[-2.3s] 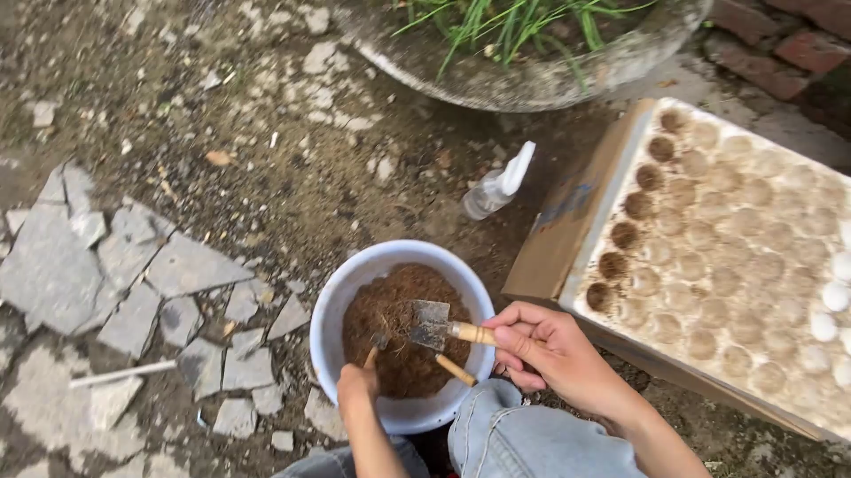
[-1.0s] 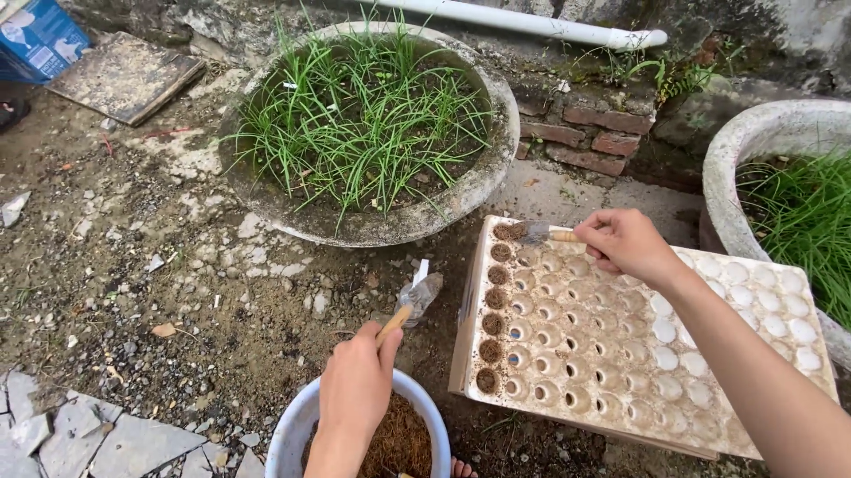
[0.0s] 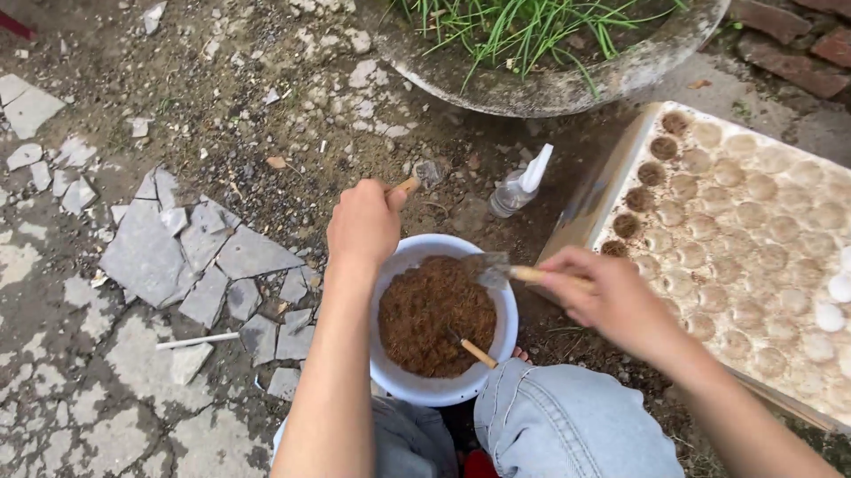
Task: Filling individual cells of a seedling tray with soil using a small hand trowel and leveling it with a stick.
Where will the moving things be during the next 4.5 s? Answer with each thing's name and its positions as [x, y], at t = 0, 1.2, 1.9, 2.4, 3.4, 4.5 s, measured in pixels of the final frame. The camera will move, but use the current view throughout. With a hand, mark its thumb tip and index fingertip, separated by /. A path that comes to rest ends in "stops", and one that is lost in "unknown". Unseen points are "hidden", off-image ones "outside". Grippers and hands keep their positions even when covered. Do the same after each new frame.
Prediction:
pointed mini trowel with wooden handle: [513, 272] [805, 70] [773, 86] [787, 74] [774, 82] [784, 76]
narrow mini spade with wooden handle: [410, 185] [464, 193] [464, 197] [451, 226] [442, 237] [438, 240]
left hand: [397, 193]/[391, 206] [457, 199]/[439, 217] [458, 203]/[439, 225] [448, 229]/[430, 241] [419, 245]/[416, 249] [429, 247]/[418, 251]
right hand: [550, 283]/[545, 279] [832, 45]/[833, 75] [798, 64]/[788, 87] [815, 52]/[816, 77] [788, 74]/[794, 80] [801, 81]/[790, 66]

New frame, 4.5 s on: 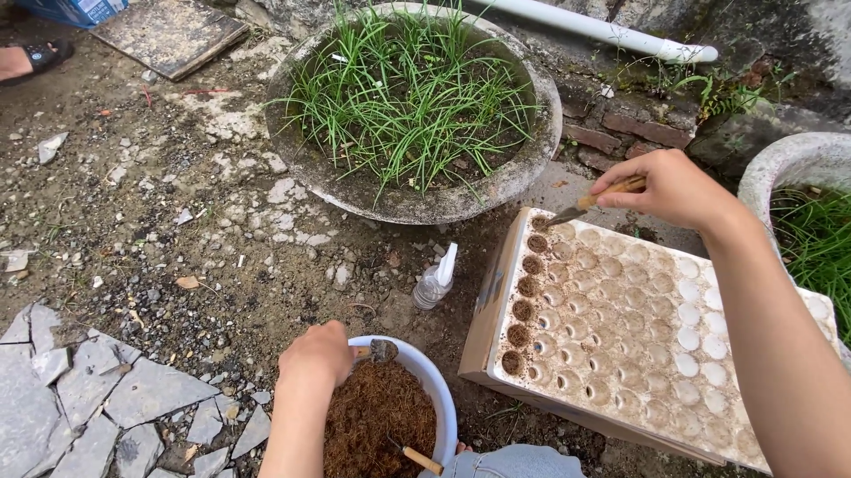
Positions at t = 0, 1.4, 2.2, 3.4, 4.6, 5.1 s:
pointed mini trowel with wooden handle: [589, 200] [593, 199] [585, 219] [387, 435] stops
narrow mini spade with wooden handle: [363, 351] [362, 349] [367, 351] [361, 381] stops
mini rake with wooden handle: [412, 454] [412, 454] [412, 454] [404, 463] [682, 469] [793, 472]
left hand: [355, 359]/[345, 364] [346, 356]/[346, 358] [360, 355]/[346, 361] [339, 376]/[338, 370] unknown
right hand: [598, 205]/[590, 195] [599, 181]/[606, 200] [589, 208]/[586, 219] outside/[424, 467] outside outside

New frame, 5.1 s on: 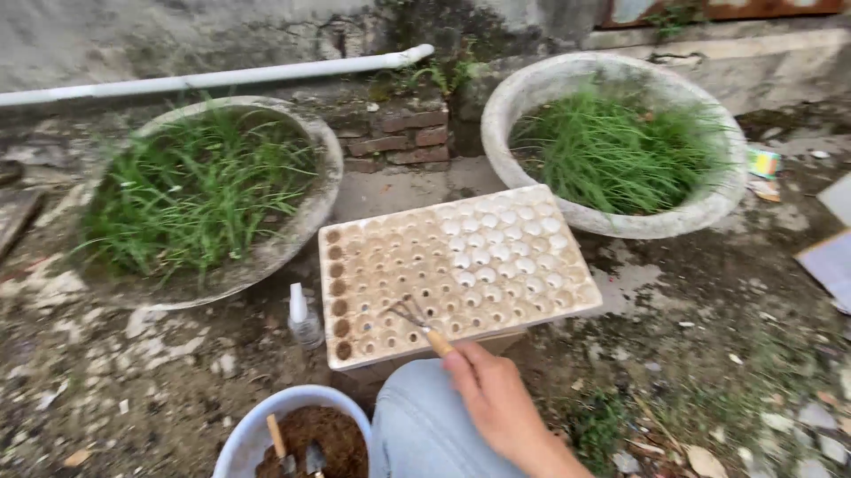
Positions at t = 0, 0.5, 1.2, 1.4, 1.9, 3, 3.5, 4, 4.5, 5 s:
pointed mini trowel with wooden handle: [316, 465] [316, 465] [316, 465] [316, 465] [316, 465] [281, 475] [317, 450] [301, 445] stops
narrow mini spade with wooden handle: [279, 445] [279, 445] [279, 445] [279, 445] [279, 445] [279, 445] [279, 445] [275, 437] [265, 457] outside
mini rake with wooden handle: [431, 335] [452, 320] [387, 333] [375, 344] [319, 454] outside stops
right hand: [449, 358]/[443, 363] [470, 340]/[457, 346] [395, 352]/[398, 328] [389, 356]/[383, 351] [317, 448]/[329, 452] outside [325, 454]/[320, 446] [304, 443]/[312, 445] [305, 442]/[314, 447] [306, 449]/[318, 450]

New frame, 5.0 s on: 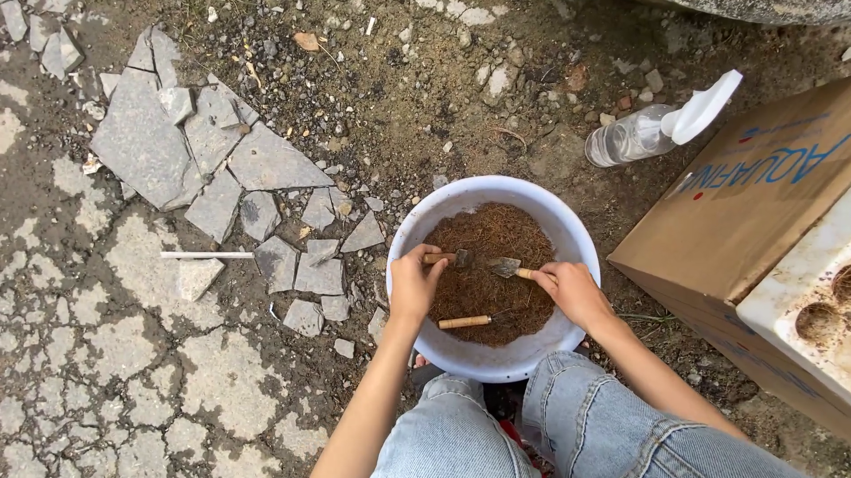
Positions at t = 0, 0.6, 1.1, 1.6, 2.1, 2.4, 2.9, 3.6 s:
pointed mini trowel with wooden handle: [523, 272] [516, 264] [505, 268] [519, 274] [520, 255] [518, 262] [520, 269] [808, 383]
narrow mini spade with wooden handle: [444, 258] [445, 271] [437, 274] [425, 286] [445, 265] [454, 272] [449, 275] [444, 281]
left hand: [446, 263]/[442, 253] [449, 277]/[450, 267] [440, 283]/[440, 269] [431, 293]/[427, 282] [455, 270]/[451, 260] [462, 277]/[460, 265] [452, 294]/[446, 271] [446, 290]/[442, 279]
right hand: [533, 281]/[536, 288] [527, 276]/[528, 270] [520, 278]/[521, 268] [538, 287]/[535, 274] [530, 269]/[530, 266] [528, 272]/[529, 266] [537, 286]/[529, 273] outside/[825, 384]

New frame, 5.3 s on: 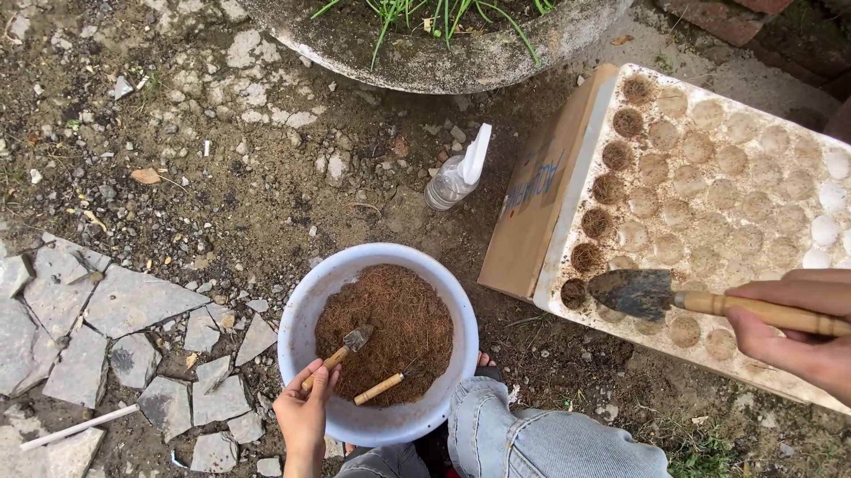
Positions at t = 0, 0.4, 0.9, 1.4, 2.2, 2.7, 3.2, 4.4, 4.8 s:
pointed mini trowel with wooden handle: [698, 301] [669, 300] [661, 295] [659, 295] [385, 315] [379, 322] [393, 322] [557, 337] [707, 290]
narrow mini spade with wooden handle: [338, 356] [337, 355] [338, 353] [336, 349] [311, 358] [316, 357] [322, 356] [324, 373] [619, 293]
left hand: [326, 373]/[321, 360] [326, 369]/[322, 357] [325, 369]/[322, 358] [321, 370]/[320, 359] [304, 372]/[300, 365] [320, 371]/[318, 357] [327, 376]/[323, 358] [255, 445]/[256, 400] [621, 309]/[624, 287]
right hand: [749, 312]/[714, 307] [681, 315]/[676, 298] [685, 310]/[685, 291] [674, 316]/[676, 297] [388, 317]/[383, 311] [383, 326]/[379, 318] [408, 322]/[401, 313] [615, 362]/[572, 327] [754, 326]/[725, 283]

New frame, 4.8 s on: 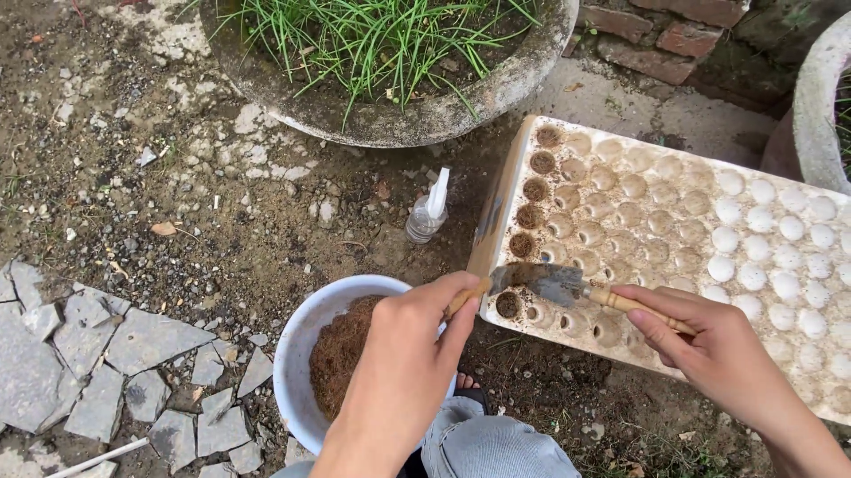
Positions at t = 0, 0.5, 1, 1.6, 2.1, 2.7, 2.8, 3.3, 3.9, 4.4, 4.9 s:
pointed mini trowel with wooden handle: [598, 293] [581, 287] [580, 284] [575, 285] [567, 284] [588, 288] [578, 290] [351, 342] [365, 340] [369, 340] [370, 346]
narrow mini spade with wooden handle: [476, 289] [456, 278] [470, 289] [476, 286] [472, 284] [443, 275] [379, 277] [285, 391] [302, 367] [308, 368] [291, 379]
left hand: [474, 300]/[483, 286] [449, 296]/[459, 276] [462, 308]/[471, 289] [478, 301]/[484, 280] [473, 299]/[480, 283] [428, 295]/[439, 273] [364, 300]/[373, 275] [284, 398]/[285, 389] [304, 376]/[307, 365] [310, 380]/[315, 367] [288, 396]/[289, 379]
right hand: [632, 320]/[613, 287] [603, 306]/[596, 281] [599, 298]/[594, 280] [589, 293]/[587, 280] [582, 290]/[581, 282] [612, 298]/[604, 290] [611, 301]/[600, 292] [357, 336]/[355, 331] [370, 341]/[367, 335] [381, 340]/[378, 335] [388, 350]/[377, 340]

